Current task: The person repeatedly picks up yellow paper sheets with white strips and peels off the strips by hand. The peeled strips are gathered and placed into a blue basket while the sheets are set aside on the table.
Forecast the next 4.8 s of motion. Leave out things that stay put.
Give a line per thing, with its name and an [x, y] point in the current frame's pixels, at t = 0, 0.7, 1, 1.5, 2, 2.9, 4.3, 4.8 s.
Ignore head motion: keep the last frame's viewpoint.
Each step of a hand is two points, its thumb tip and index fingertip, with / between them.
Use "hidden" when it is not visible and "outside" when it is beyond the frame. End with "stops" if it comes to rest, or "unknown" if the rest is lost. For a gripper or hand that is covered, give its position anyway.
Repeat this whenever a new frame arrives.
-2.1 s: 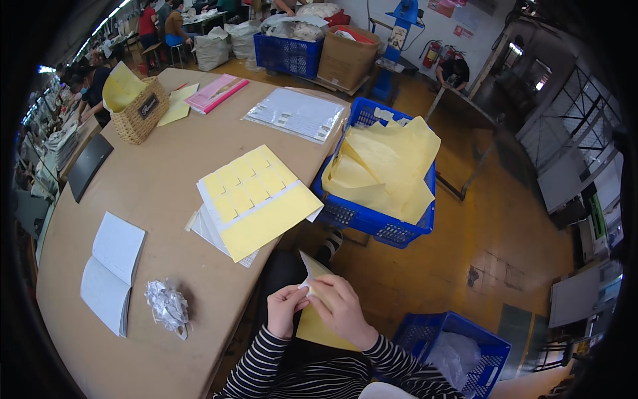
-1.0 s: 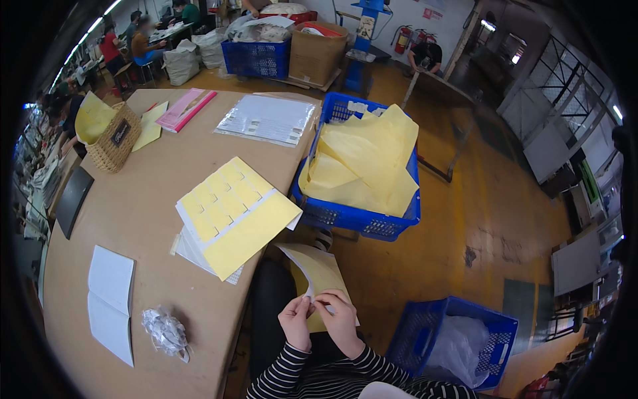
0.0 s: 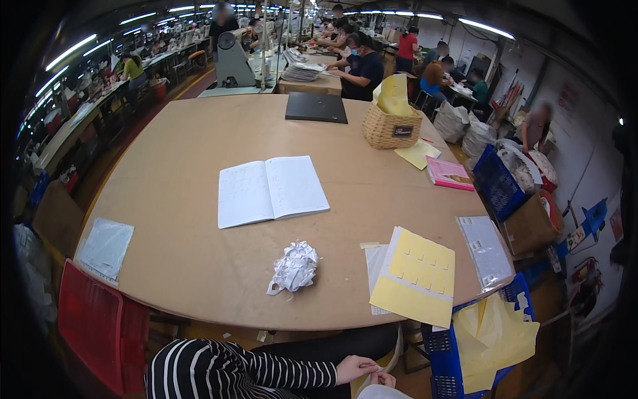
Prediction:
yellow backing sheet: [379, 367] [375, 368] [375, 370] [400, 385] [396, 385] [412, 378] [414, 350] [407, 343]
white paper strips: hidden hidden hidden [391, 376] [411, 379] [411, 368] [390, 362] outside
left hand: [376, 369]/[377, 369] [368, 378]/[376, 373] [363, 380]/[375, 372] [378, 372]/[387, 370] [382, 360]/[379, 363] [383, 356]/[386, 350] [373, 358]/[380, 352] [365, 326]/[366, 328]
right hand: [375, 368]/[379, 365] [375, 371]/[381, 365] [378, 377]/[382, 368] [386, 380]/[395, 373] [416, 387]/[419, 386] [397, 380]/[405, 375] [381, 361]/[392, 355] [434, 398]/[435, 395]

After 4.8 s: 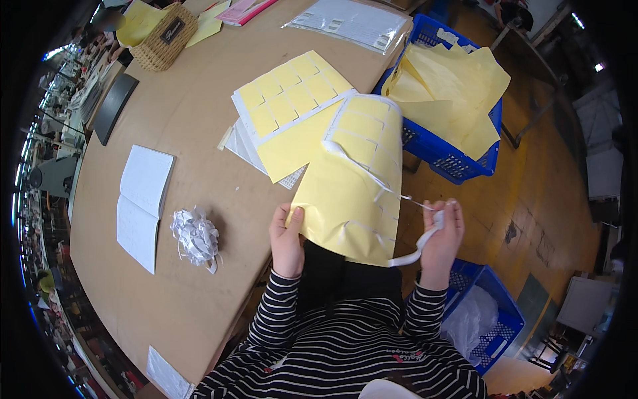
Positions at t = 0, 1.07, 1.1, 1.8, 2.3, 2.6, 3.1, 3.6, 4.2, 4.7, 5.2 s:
yellow backing sheet: [354, 180] [361, 186] [361, 186] [357, 187] [358, 187] [347, 185] [346, 231] [361, 230] [358, 203] [341, 192] [320, 202]
white paper strips: [431, 221] [347, 218] [347, 218] [348, 223] [457, 243] [413, 219] [353, 211] [431, 189] [485, 205] [469, 198] [413, 210]
left hand: [298, 207]/[303, 206] [316, 233]/[312, 220] [317, 233]/[313, 221] [313, 224]/[312, 217] [313, 225]/[310, 215] [312, 230]/[309, 218] [315, 231]/[318, 189] [341, 236]/[354, 206] [295, 239]/[305, 222] [278, 210]/[268, 182] [259, 218]/[250, 197]
right hand: [449, 205]/[445, 200] [332, 236]/[336, 221] [332, 236]/[336, 222] [338, 239]/[343, 236] [489, 230]/[486, 221] [416, 205]/[446, 172] [353, 210]/[351, 202] [439, 187]/[444, 171] [527, 220]/[530, 216] [524, 241]/[527, 216] [418, 216]/[420, 195]

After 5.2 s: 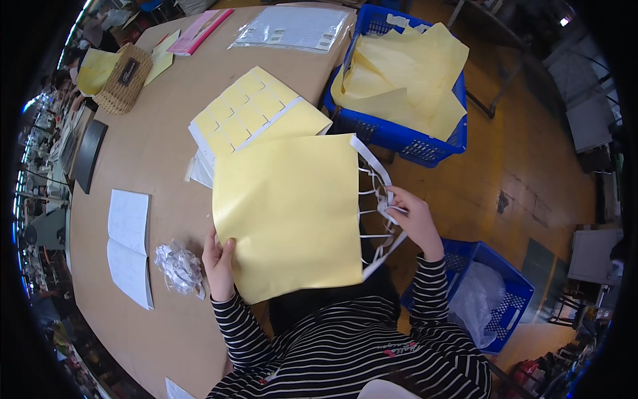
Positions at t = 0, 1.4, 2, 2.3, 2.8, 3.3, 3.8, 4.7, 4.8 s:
yellow backing sheet: [289, 214] [316, 261] [342, 252] [372, 233] [296, 238] [294, 254] [274, 265] [382, 203] [343, 219]
white paper strips: [384, 204] [327, 203] [392, 205] [465, 218] [459, 217] [386, 218] [337, 223] [483, 179] [473, 172]
left hand: [233, 241]/[222, 222] [268, 281]/[275, 274] [297, 253]/[294, 215] [293, 264]/[305, 217] [185, 251]/[180, 233] [222, 272]/[217, 259] [203, 291]/[191, 271] [422, 188]/[427, 162] [438, 192]/[437, 149]
right hand: [390, 210]/[388, 188] [341, 215]/[325, 193] [389, 227]/[382, 223] [488, 213]/[491, 205] [506, 211]/[507, 204] [402, 205]/[418, 153] [323, 203]/[317, 184] [492, 180]/[502, 149] [457, 203]/[452, 191]

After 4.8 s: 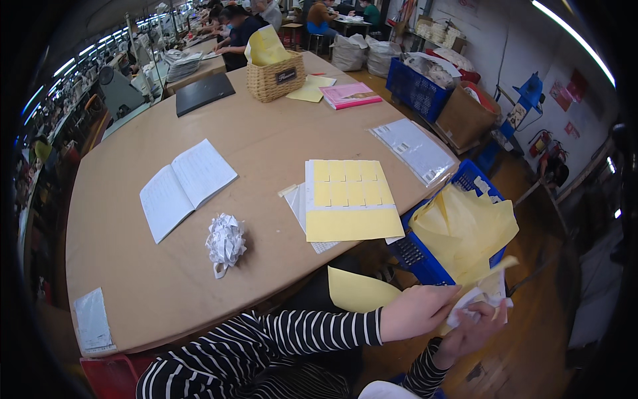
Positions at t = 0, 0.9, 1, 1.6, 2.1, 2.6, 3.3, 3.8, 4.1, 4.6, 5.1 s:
yellow backing sheet: [389, 294] [438, 332] [445, 324] [423, 341] [433, 324] [431, 313] [391, 334] [393, 333] [392, 329] [399, 326] [390, 332]
white paper strips: [480, 302] [519, 328] [506, 328] [508, 325] [523, 335] [413, 309] [412, 311] [384, 306] [388, 308] [398, 314] [392, 313]
left hand: [456, 303]/[468, 280] [429, 324]/[450, 308] [444, 325]/[460, 306] [427, 322]/[465, 300] [404, 305]/[409, 306] [398, 305]/[413, 287] [383, 311]/[390, 307] [373, 303]/[385, 294] [373, 302]/[384, 298] [377, 296]/[382, 294] [377, 304]/[381, 301]
right hand: [461, 319]/[463, 308] [543, 331]/[535, 331] [530, 336]/[521, 337] [537, 328]/[536, 317] [548, 348]/[549, 338] [414, 307]/[424, 287] [419, 302]/[413, 296] [393, 305]/[392, 290] [400, 304]/[396, 301] [400, 315]/[398, 303] [387, 303]/[389, 305]

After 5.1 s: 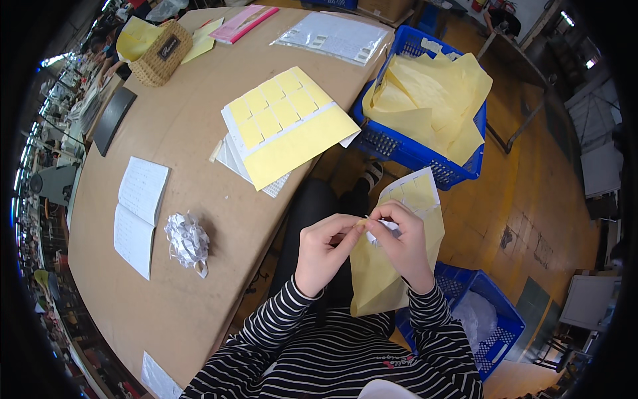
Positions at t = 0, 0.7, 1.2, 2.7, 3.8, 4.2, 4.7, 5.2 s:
yellow backing sheet: [389, 254] [383, 266] [373, 247] [373, 244] [361, 221] [318, 220] [292, 214] [290, 214]
white paper strips: [381, 231] [383, 249] [413, 214] [469, 212] [544, 236] [415, 197] [370, 193] [370, 193]
left hand: [359, 228]/[362, 221] [345, 235]/[350, 230] [316, 222]/[321, 220] [281, 226]/[288, 209] [258, 220]/[262, 207] [231, 244]/[233, 232] [223, 261]/[223, 252] [226, 262]/[226, 252]
right hand: [369, 222]/[374, 222] [368, 232]/[367, 236] [423, 188]/[419, 186] [504, 204]/[505, 198] [578, 263]/[581, 254] [369, 200]/[369, 185] [310, 167]/[314, 150] [307, 163]/[309, 153]

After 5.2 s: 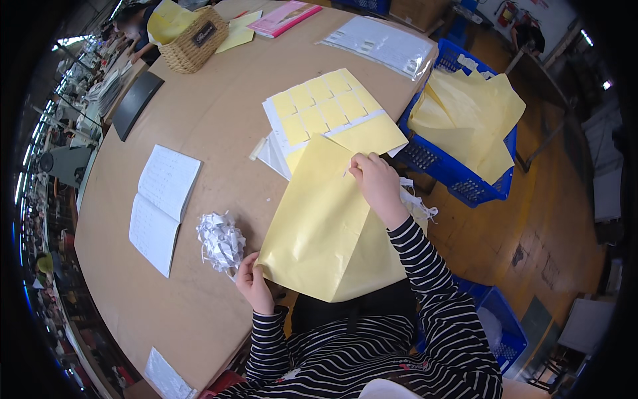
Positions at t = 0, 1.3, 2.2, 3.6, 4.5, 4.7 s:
yellow backing sheet: [331, 221] [454, 116] [470, 117] stops
white paper strips: [416, 204] [476, 289] [405, 240] [374, 239] [233, 224] [225, 233]
left hand: [258, 266]/[259, 255] [397, 110]/[396, 95] [403, 207]/[419, 200] [362, 246]/[363, 217] [227, 245]/[203, 227] [230, 255]/[194, 234]
right hand: [352, 171]/[355, 161] [480, 278]/[479, 274] [400, 242]/[408, 217] [408, 262]/[374, 237] [398, 245]/[398, 246] [400, 240]/[395, 237]

